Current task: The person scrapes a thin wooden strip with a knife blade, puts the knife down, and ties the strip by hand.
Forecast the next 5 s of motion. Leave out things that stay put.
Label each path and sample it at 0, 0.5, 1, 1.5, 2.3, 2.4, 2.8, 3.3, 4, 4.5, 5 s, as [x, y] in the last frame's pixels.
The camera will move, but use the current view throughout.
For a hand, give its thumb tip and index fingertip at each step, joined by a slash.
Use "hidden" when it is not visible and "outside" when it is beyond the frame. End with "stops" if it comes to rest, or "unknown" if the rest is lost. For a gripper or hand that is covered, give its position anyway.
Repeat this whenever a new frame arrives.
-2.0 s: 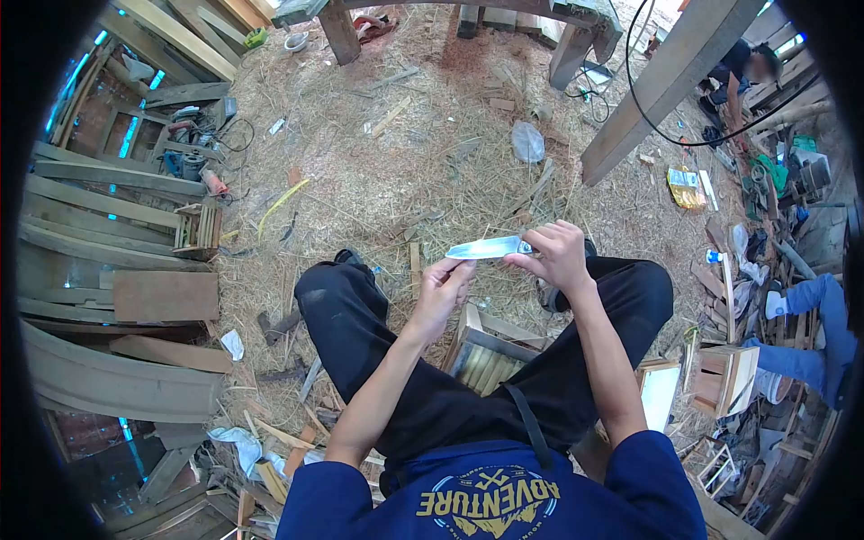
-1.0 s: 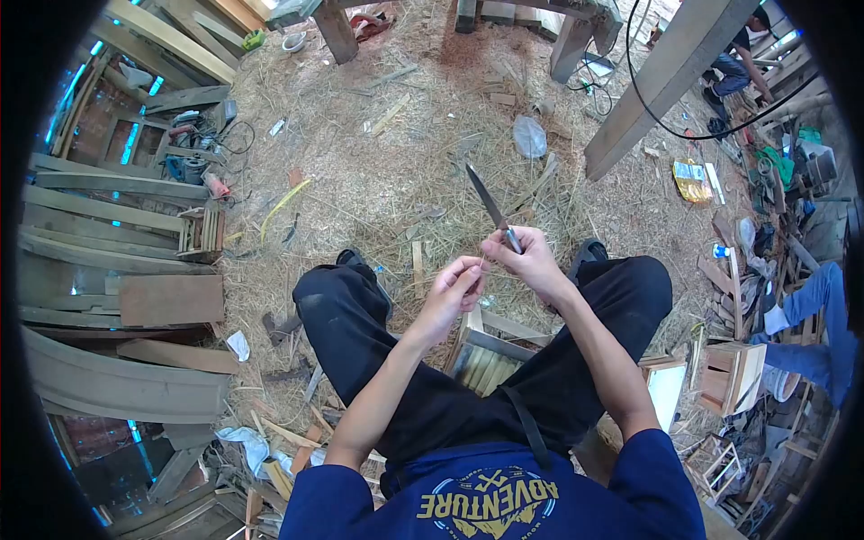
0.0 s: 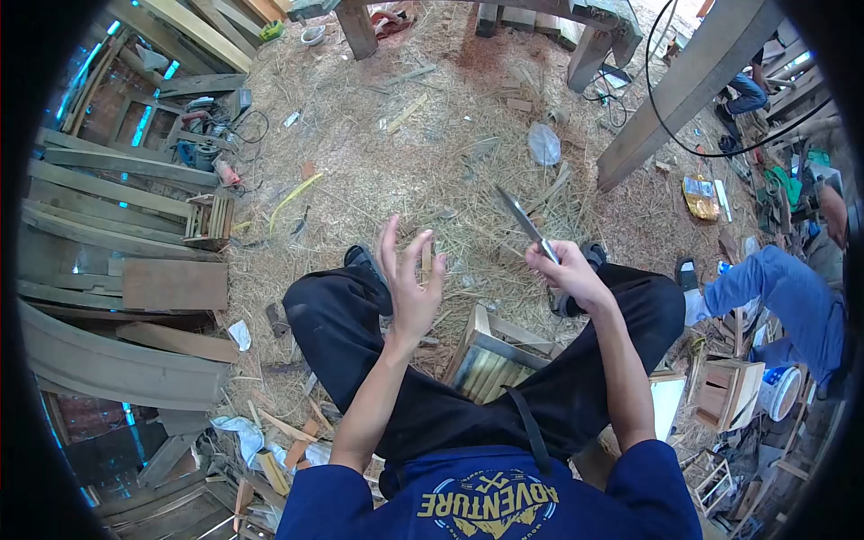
steel knife with dark handle: [529, 227] [481, 238] [517, 233] [482, 261] [495, 257] [502, 249] [485, 276] [496, 261] [503, 254] [494, 266] [489, 274]
thin wooden strip: [483, 251] [408, 207] [473, 196] [517, 197] [510, 210] [508, 210] [518, 219] [520, 197] [515, 211] [527, 207] [533, 211]
left hand: [440, 254]/[429, 237] [448, 251]/[450, 237] [464, 253]/[466, 242] [480, 264]/[485, 243] [478, 272]/[487, 249] [481, 272]/[490, 260] [486, 280]/[497, 264] [478, 269]/[488, 247] [482, 278]/[492, 254] stops
right hand: [527, 259]/[528, 265] [483, 271]/[482, 279] [507, 247]/[506, 239] [494, 274]/[501, 251] [506, 270]/[515, 241] [507, 268]/[517, 239] [497, 287]/[506, 256] [501, 278]/[514, 250] [508, 269]/[520, 242] [502, 281]/[514, 253] [497, 287]/[509, 256]

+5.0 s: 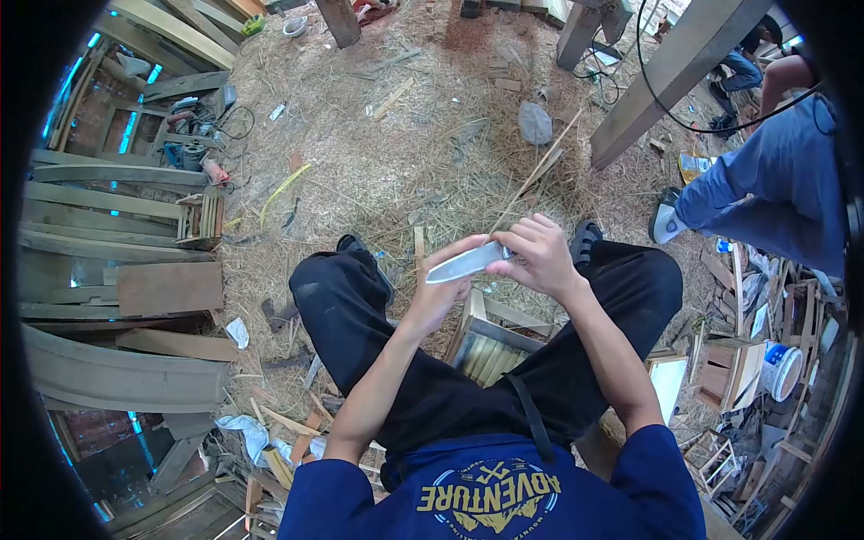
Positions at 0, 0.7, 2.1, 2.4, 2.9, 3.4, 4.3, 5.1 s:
steel knife with dark handle: [479, 258] [482, 259] [498, 250] [512, 247] [534, 184] [528, 217] [491, 240] [509, 225]
thin wooden strip: [522, 190] [519, 195] [514, 214] [527, 213] [531, 208] [508, 195] [498, 204] [513, 200]
left hand: [476, 263]/[483, 236] [481, 265]/[487, 240] [486, 273]/[493, 253] [485, 274]/[495, 255] [493, 263]/[500, 246] [483, 249]/[489, 233] [473, 252]/[480, 232] [486, 260]/[496, 248]
right hand: [488, 272]/[499, 239] [489, 273]/[502, 239] [502, 265]/[520, 226] [516, 258]/[529, 225] [547, 196]/[523, 204] [519, 216]/[510, 220] [494, 258]/[517, 236] [508, 247]/[537, 234]

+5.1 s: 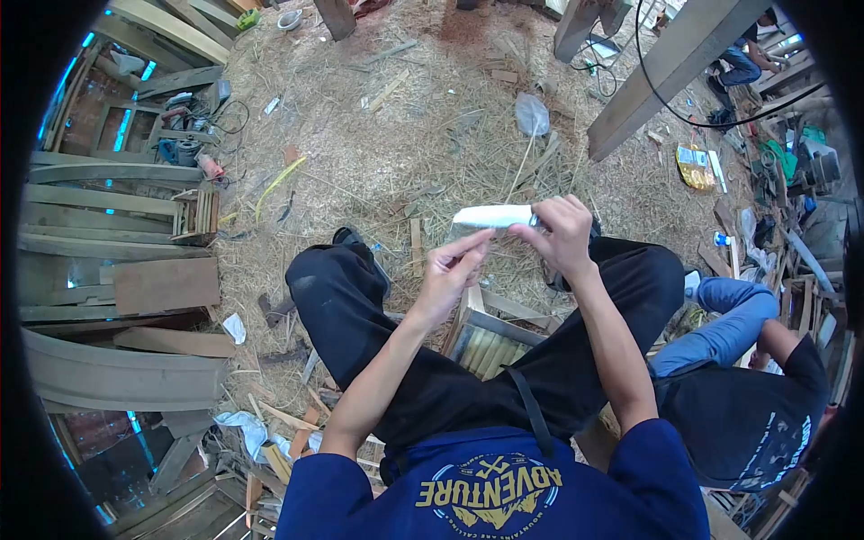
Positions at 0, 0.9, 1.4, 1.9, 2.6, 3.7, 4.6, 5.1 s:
steel knife with dark handle: [508, 216] [486, 241] [489, 238] [492, 230] [491, 238] [513, 215] [487, 241] [515, 214]
left hand: [484, 252]/[495, 239] [477, 250]/[484, 227] [477, 248]/[483, 224] [476, 253]/[485, 229] [476, 253]/[481, 223] [474, 251]/[484, 240] [483, 252]/[488, 227] [485, 257]/[493, 235]
right hand: [507, 238]/[535, 226] [492, 256]/[518, 233] [493, 255]/[520, 235] [496, 244]/[522, 228] [494, 255]/[523, 236] [513, 229]/[539, 216] [490, 258]/[516, 238] [514, 230]/[538, 213]

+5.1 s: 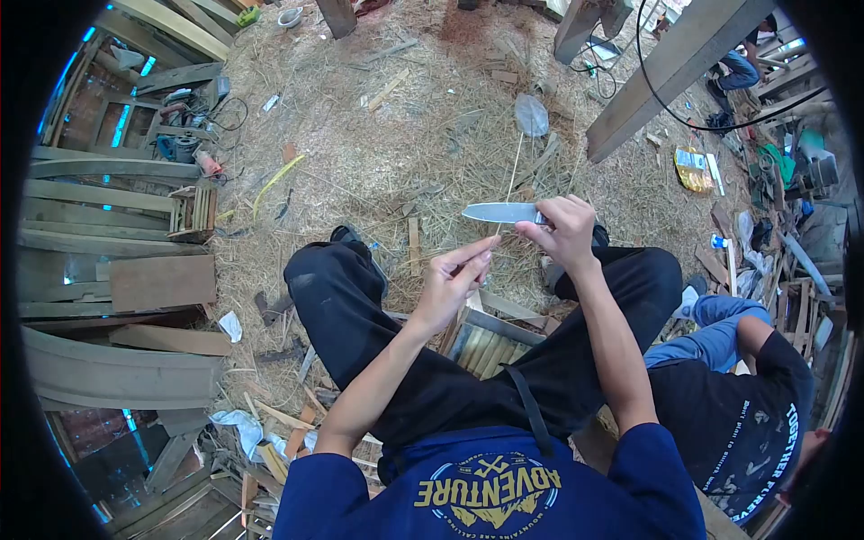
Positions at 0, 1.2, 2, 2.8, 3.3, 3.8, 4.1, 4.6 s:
steel knife with dark handle: [516, 213] [503, 221] [503, 221] [530, 185] [507, 205] [476, 236] [483, 237] [495, 229]
thin wooden strip: [508, 198] [491, 208] [506, 208] [515, 202] [501, 204] [487, 217] stops
left hand: [486, 256]/[493, 234] [478, 249]/[487, 230] [485, 248]/[492, 230] [487, 248]/[494, 230] [485, 241]/[494, 228] [474, 242]/[481, 224] stops
right hand: [515, 229]/[539, 213] [509, 231]/[536, 223] [508, 227]/[531, 217] [535, 193]/[519, 188] [515, 208]/[497, 210] [483, 249]/[495, 237] [492, 249]/[512, 234] [501, 242]/[520, 234]

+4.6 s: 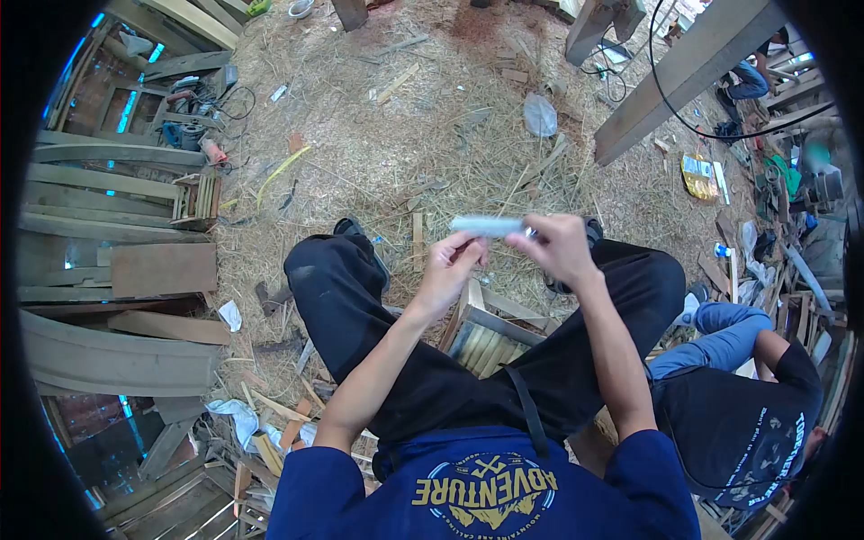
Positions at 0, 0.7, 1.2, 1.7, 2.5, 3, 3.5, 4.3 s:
steel knife with dark handle: [502, 227] [490, 243] [503, 215] [501, 228] [521, 211] [496, 240] [532, 187] [490, 229]
thin wooden strip: [498, 213] [505, 222] [498, 206] [505, 216] [505, 215] [505, 217] [511, 219] [488, 232]
left hand: [484, 244]/[492, 225] [488, 254]/[496, 255] [484, 242]/[491, 241] [486, 245]/[495, 224] [488, 250]/[498, 223] [488, 250]/[500, 225] [494, 255]/[505, 228] [489, 242]/[497, 236]
right hand: [508, 240]/[527, 233] [498, 253]/[521, 239] [508, 233]/[535, 222] [505, 242]/[535, 234] [519, 224]/[549, 225] [500, 251]/[530, 242] [532, 202]/[544, 205] [496, 246]/[501, 224]

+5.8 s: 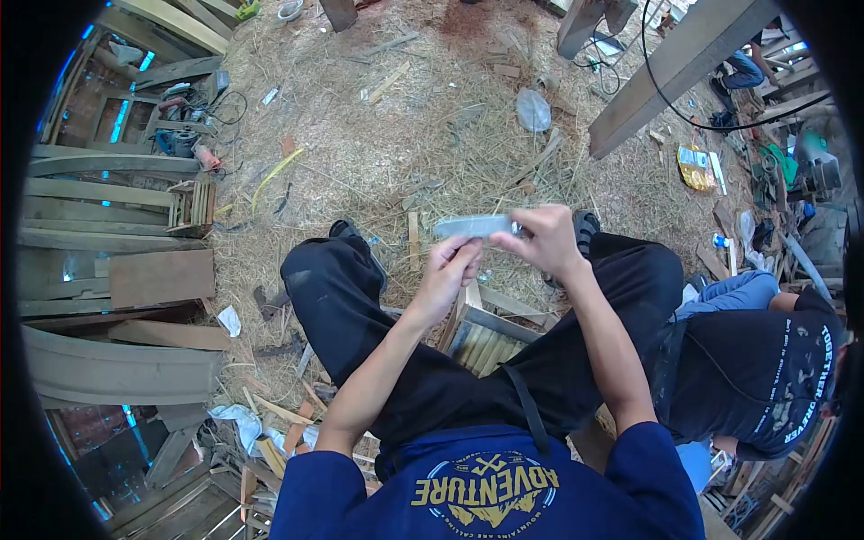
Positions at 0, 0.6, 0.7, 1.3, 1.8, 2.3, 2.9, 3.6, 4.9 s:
steel knife with dark handle: [489, 225] [485, 235] [499, 214] [489, 237] [485, 238] [508, 209] [529, 177] [492, 237] [496, 232]
thin wooden strip: [479, 223] [475, 229] [481, 219] [485, 227] [487, 226] [476, 221] [496, 224] stops
right hand: [491, 240]/[524, 232] [491, 247]/[522, 236] [496, 235]/[530, 230] [494, 251]/[525, 239] [491, 253]/[525, 241] [506, 224]/[534, 219] [529, 195]/[544, 206] [494, 253]/[525, 238] [501, 241]/[532, 231]

